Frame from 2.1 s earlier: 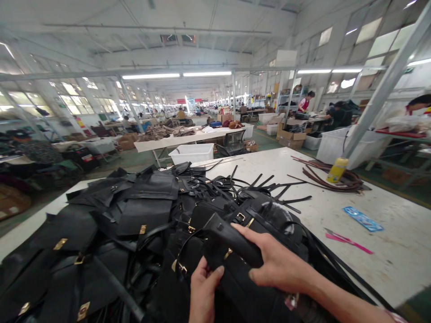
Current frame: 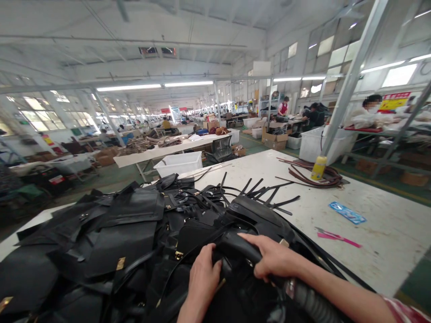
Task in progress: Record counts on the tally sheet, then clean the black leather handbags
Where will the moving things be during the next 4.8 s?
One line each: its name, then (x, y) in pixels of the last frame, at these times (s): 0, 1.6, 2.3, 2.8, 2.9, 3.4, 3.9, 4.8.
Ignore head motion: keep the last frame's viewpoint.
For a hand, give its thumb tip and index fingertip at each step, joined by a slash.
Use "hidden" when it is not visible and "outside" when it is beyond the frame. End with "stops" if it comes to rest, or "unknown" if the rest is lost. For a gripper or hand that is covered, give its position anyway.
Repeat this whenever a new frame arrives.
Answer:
black nozzle tool with hose: (244, 249) (351, 255) (275, 299) (252, 229) (251, 225) (249, 219) (244, 211) (234, 232)
black leather handbag with gold zipper: (232, 278) (216, 247) (213, 258) (212, 259) (212, 259) (221, 254) (219, 257) (208, 271)
left hand: (215, 263)/(216, 246) (235, 282)/(249, 266) (228, 302)/(234, 289) unknown
right hand: (260, 279)/(234, 237) (366, 298)/(348, 239) outside/(258, 281) (264, 251)/(246, 213) (259, 246)/(246, 209) (260, 238)/(247, 207) (249, 227)/(242, 199) (243, 259)/(229, 220)

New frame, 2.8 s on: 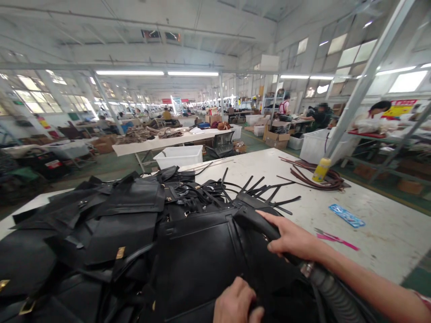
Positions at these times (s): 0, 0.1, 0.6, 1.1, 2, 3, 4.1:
black nozzle tool with hose: (263, 228) (261, 224) (258, 217) (253, 209) (244, 230) outside (262, 284)
black leather handbag with gold zipper: (219, 255) (219, 255) (225, 250) (224, 253) (213, 267) (227, 269) (229, 265)
right hand: (276, 251)/(256, 211) (271, 246)/(255, 207) (270, 238)/(256, 205) (258, 226)/(251, 197) (254, 259)/(238, 217) outside outside/(258, 266)

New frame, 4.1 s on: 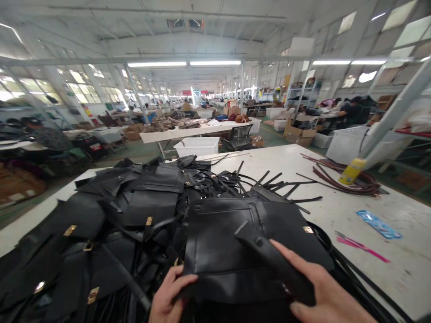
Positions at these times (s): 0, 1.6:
black nozzle tool with hose: (275, 260) (339, 244)
black leather handbag with gold zipper: (242, 242) (275, 236)
left hand: (192, 284)/(195, 278) (271, 214)/(280, 209)
right hand: (301, 310)/(271, 245) (350, 276)/(333, 231)

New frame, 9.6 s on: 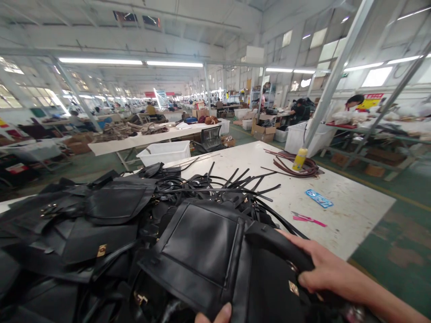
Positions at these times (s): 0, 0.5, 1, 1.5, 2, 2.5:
black nozzle tool with hose: (281, 248) (249, 232) (259, 244) (247, 244) (233, 255) (174, 266)
black leather handbag with gold zipper: hidden hidden (200, 275) (193, 275) (182, 284) (174, 296)
right hand: (307, 291)/(272, 233) (266, 259)/(245, 219) (280, 270)/(247, 229) (270, 270)/(238, 235) (263, 282)/(227, 249) (191, 289)/(166, 254)

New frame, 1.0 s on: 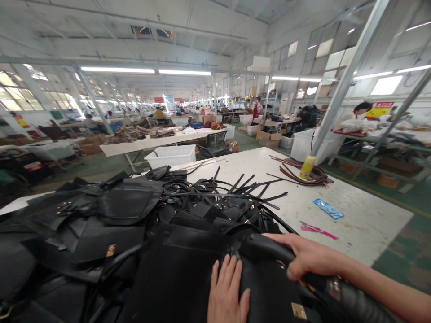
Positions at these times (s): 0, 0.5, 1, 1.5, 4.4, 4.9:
black nozzle tool with hose: (271, 250) (258, 250) (244, 260) (186, 268) (198, 269) (241, 247)
black leather handbag with gold zipper: (212, 278) (205, 278) (193, 286) (183, 299) (181, 296) (208, 273)
left hand: (241, 295)/(231, 266) (243, 293)/(241, 267) (248, 302)/(244, 277) (258, 307)/(252, 282) (127, 292)/(130, 278) (182, 271)/(190, 274)
right hand: (294, 279)/(258, 234) (283, 278)/(248, 240) (276, 290)/(237, 254) (203, 292)/(178, 255) (214, 313)/(196, 249) (255, 287)/(236, 231)

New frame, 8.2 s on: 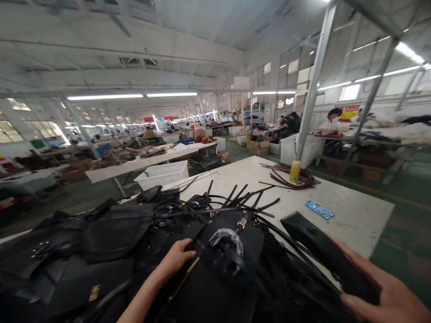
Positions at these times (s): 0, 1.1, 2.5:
black nozzle tool with hose: (327, 251) (215, 247) outside
black leather handbag with gold zipper: (212, 269) (190, 305) outside
left hand: (195, 255)/(199, 253) (186, 276)/(192, 266) outside
right hand: (339, 288)/(330, 241) (218, 267)/(211, 229) outside

